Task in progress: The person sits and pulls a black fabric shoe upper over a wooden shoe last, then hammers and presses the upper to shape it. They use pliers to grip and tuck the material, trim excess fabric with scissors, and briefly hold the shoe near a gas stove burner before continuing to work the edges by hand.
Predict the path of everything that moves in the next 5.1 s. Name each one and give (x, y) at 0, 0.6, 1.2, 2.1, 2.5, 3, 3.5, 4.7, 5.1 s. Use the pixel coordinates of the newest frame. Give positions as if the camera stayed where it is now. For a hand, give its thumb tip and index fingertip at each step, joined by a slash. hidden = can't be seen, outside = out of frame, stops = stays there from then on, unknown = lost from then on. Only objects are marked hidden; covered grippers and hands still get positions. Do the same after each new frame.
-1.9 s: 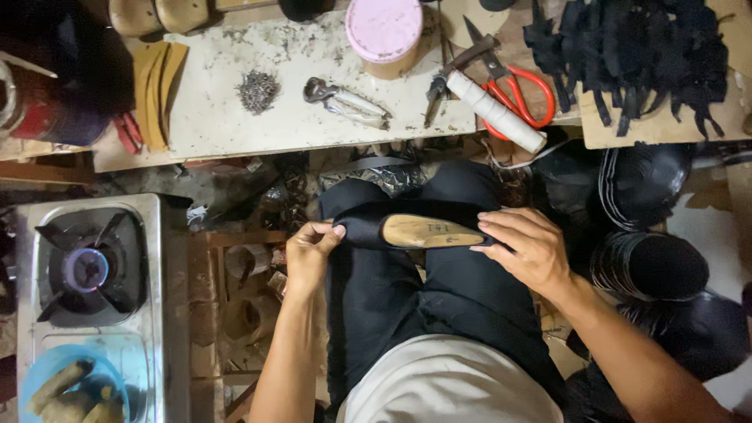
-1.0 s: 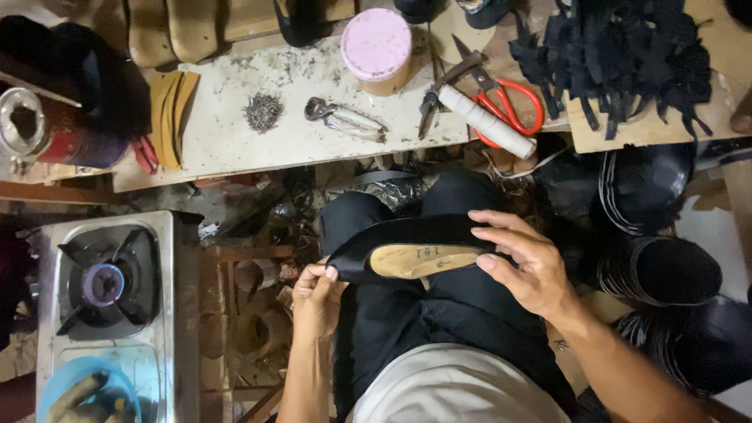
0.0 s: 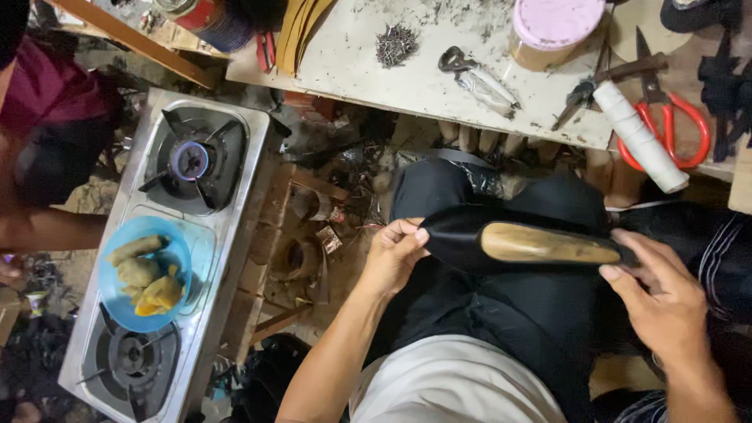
black fabric shoe upper on a wooden last: (517, 241) (544, 261) (477, 299) (458, 280) (461, 280) (499, 355) (497, 361) (490, 347) (502, 351)
metal pliers with white-wrapped handles: (476, 81) (476, 81) (476, 81) (461, 70) (595, 196) (544, 356) (558, 360) (532, 337) (543, 349)
left hand: (421, 233)/(418, 231) (469, 285)/(464, 280) (477, 270)/(483, 244) (459, 246)/(467, 223) (467, 246)/(473, 220) (504, 337)/(522, 310) (504, 345)/(524, 314) (493, 315)/(518, 297) (505, 314)/(523, 301)
right hand: (605, 269)/(619, 237) (503, 286)/(517, 276) (478, 279)/(486, 263) (467, 87)/(468, 71) (571, 229)/(580, 210) (547, 385)/(534, 378) (536, 369)/(555, 393) (524, 353)/(532, 357) (542, 368)/(553, 376)

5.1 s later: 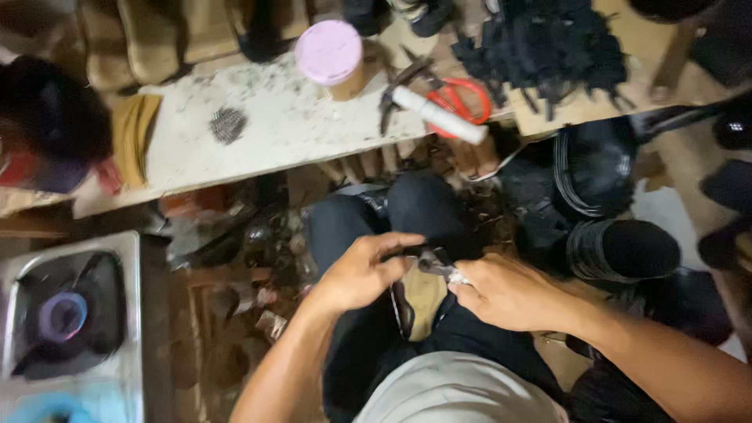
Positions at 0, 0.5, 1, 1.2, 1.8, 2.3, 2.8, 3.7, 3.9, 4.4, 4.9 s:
black fabric shoe upper on a wooden last: (421, 294) (406, 290) (388, 280) (386, 268) (362, 246) (367, 233) (363, 240) (419, 304) (425, 309) (423, 317) (391, 207)
metal pliers with white-wrapped handles: (450, 273) (434, 276) (393, 253) (485, 290) (448, 318) (448, 318) (448, 318) (448, 318) (448, 318) (448, 318) (463, 313)
left hand: (406, 261)/(417, 244) (382, 259)/(386, 240) (373, 263)/(373, 222) (368, 256)/(368, 216) (336, 229)/(323, 195) (318, 236)/(336, 210) (327, 244)/(331, 222) (379, 289)/(379, 278) (379, 287)/(375, 288) (369, 292)/(430, 276) (386, 251)/(366, 220)
right hand: (453, 287)/(468, 290) (432, 284)/(444, 297) (402, 264)/(414, 263) (434, 280)/(424, 267) (470, 278)/(468, 267) (412, 270)/(417, 227) (418, 281)/(414, 248) (457, 262)/(459, 259) (462, 262)/(468, 261) (451, 274)/(445, 273) (471, 326)/(468, 291)

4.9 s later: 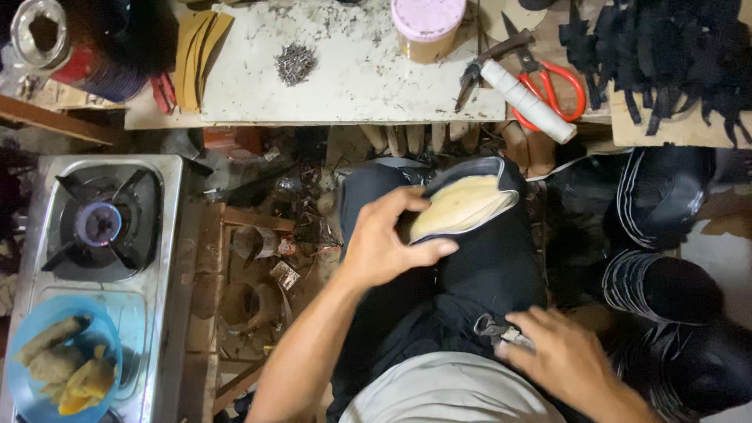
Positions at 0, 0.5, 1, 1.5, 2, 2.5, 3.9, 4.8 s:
black fabric shoe upper on a wooden last: (458, 206) (449, 216) (439, 227) (442, 216) (444, 220) (430, 229) (427, 218) (421, 207)
metal pliers with white-wrapped handles: (509, 335) (562, 286) (505, 232) (505, 220) (513, 234) (539, 247) (405, 282) (398, 268)
left hand: (444, 252)/(426, 212) (468, 244)/(460, 202) (463, 248)/(451, 221) (467, 241)/(460, 212) (470, 246)/(466, 215) (487, 250)/(483, 207) (388, 261)/(385, 238) (390, 231)/(390, 209)
right hand: (502, 343)/(507, 307) (528, 309)/(520, 281) (500, 235)/(497, 235) (504, 238)/(508, 234) (508, 230)/(509, 241) (516, 248)/(511, 259) (419, 276)/(417, 251) (422, 271)/(421, 250)

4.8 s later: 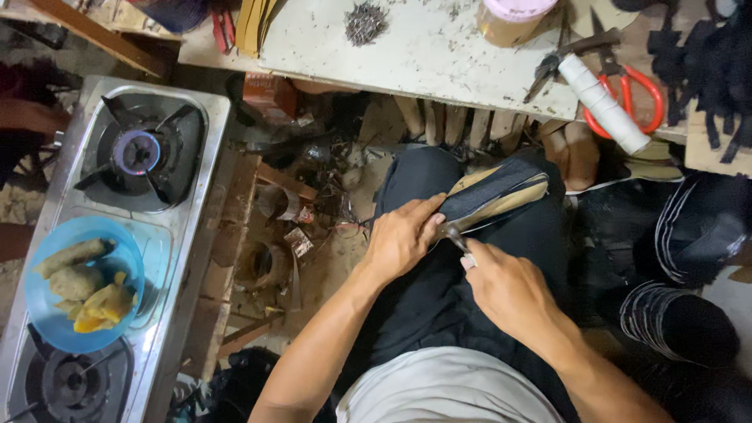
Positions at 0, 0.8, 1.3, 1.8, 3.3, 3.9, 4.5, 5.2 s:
black fabric shoe upper on a wooden last: (476, 200) (461, 246) (429, 278) (339, 158) (516, 293) (516, 288) stops
metal pliers with white-wrapped handles: (464, 254) (572, 232) (494, 264) (420, 183) (567, 278) (552, 278) (551, 268) (555, 265)
left hand: (439, 219)/(442, 196) (400, 243)/(414, 222) (367, 244)/(368, 191) (354, 218)/(337, 196) (536, 275)/(534, 228) (533, 253)/(534, 218) (529, 257)/(532, 215) (535, 247)/(540, 213)
right hand: (468, 264)/(468, 243) (572, 217)/(547, 226) (486, 281)/(474, 260) (395, 178)/(399, 153) (573, 299)/(559, 273) (567, 304)/(564, 254) (581, 295)/(566, 243) (574, 291)/(564, 241)

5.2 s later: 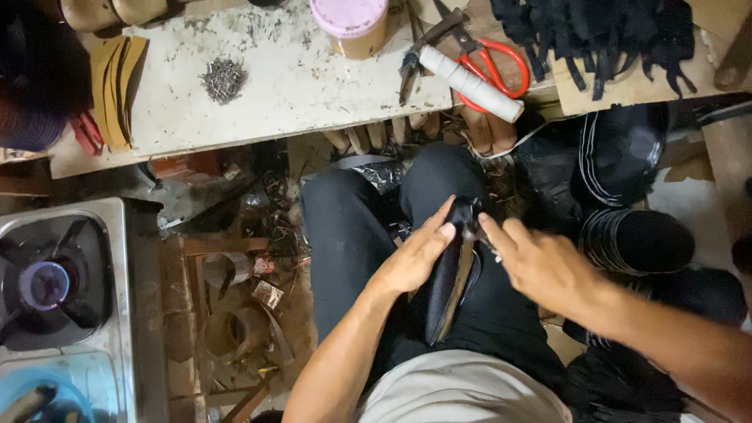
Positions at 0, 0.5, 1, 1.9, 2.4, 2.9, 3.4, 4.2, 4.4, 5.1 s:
black fabric shoe upper on a wooden last: (452, 273) (456, 276) (456, 279) (454, 290) (457, 298) (458, 304) (447, 302) (453, 313) (450, 316) (415, 288)
metal pliers with white-wrapped handles: (484, 240) (489, 235) (487, 246) (476, 272) (477, 278) (482, 282) (471, 286) (476, 294) (466, 298) (472, 319)
left hand: (456, 232)/(453, 195) (460, 231)/(454, 202) (459, 232)/(456, 210) (459, 247)/(463, 227) (463, 260)/(467, 239) (464, 268)/(468, 239) (444, 270)/(451, 243) (454, 285)/(462, 253) (444, 283)/(454, 257) (384, 238)/(404, 227)
right hand: (509, 258)/(484, 214) (519, 257)/(493, 217) (506, 265)/(488, 222) (487, 293)/(488, 243) (492, 305)/(491, 254) (503, 311)/(494, 263) (484, 314)/(477, 264) (485, 318)/(484, 289) (482, 326)/(477, 287) (454, 273)/(462, 232)

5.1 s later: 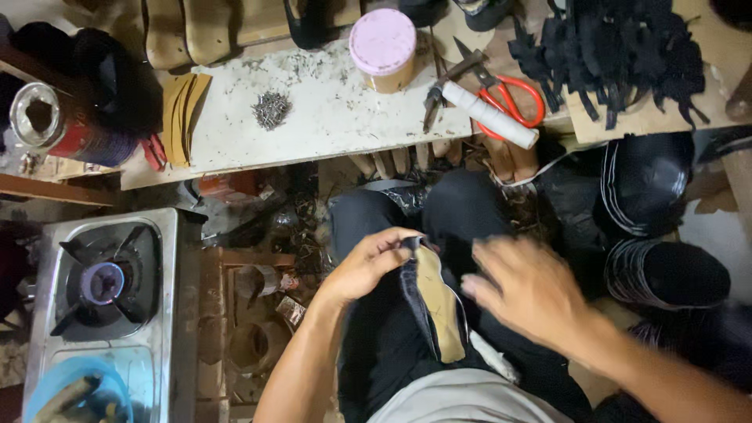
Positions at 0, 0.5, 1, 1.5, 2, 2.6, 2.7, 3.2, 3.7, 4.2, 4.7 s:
black fabric shoe upper on a wooden last: (434, 300) (436, 264) (433, 263) (433, 264) (436, 268) (435, 273) (436, 273) (432, 269) (419, 275) (438, 290) (445, 305)
metal pliers with white-wrapped handles: (490, 355) (490, 355) (490, 355) (490, 355) (490, 355) (490, 355) (490, 355) (490, 355) (484, 323) (536, 292) (498, 314)
hammer with a white-wrapped handle: (476, 108) (473, 83) (507, 210) (483, 255) (458, 226) (449, 219) (460, 211) (479, 109) stops
left hand: (406, 251)/(425, 242) (397, 191)/(439, 207) (395, 187)/(440, 205) (385, 188)/(438, 199) (388, 189)/(440, 198) (390, 190)/(439, 198) (391, 191)/(439, 199) (427, 210)/(425, 200) (410, 237)/(415, 211) (439, 264)/(431, 234) (456, 291)/(443, 253)
right hand: (471, 286)/(480, 249) (477, 110)/(483, 79) (466, 232)/(473, 229) (456, 255)/(459, 240) (456, 248)/(458, 232) (444, 239)/(449, 211) (457, 237)/(462, 209) (473, 138)/(485, 105) (470, 311)/(480, 295) (558, 295)/(522, 286) (500, 337)/(476, 308)

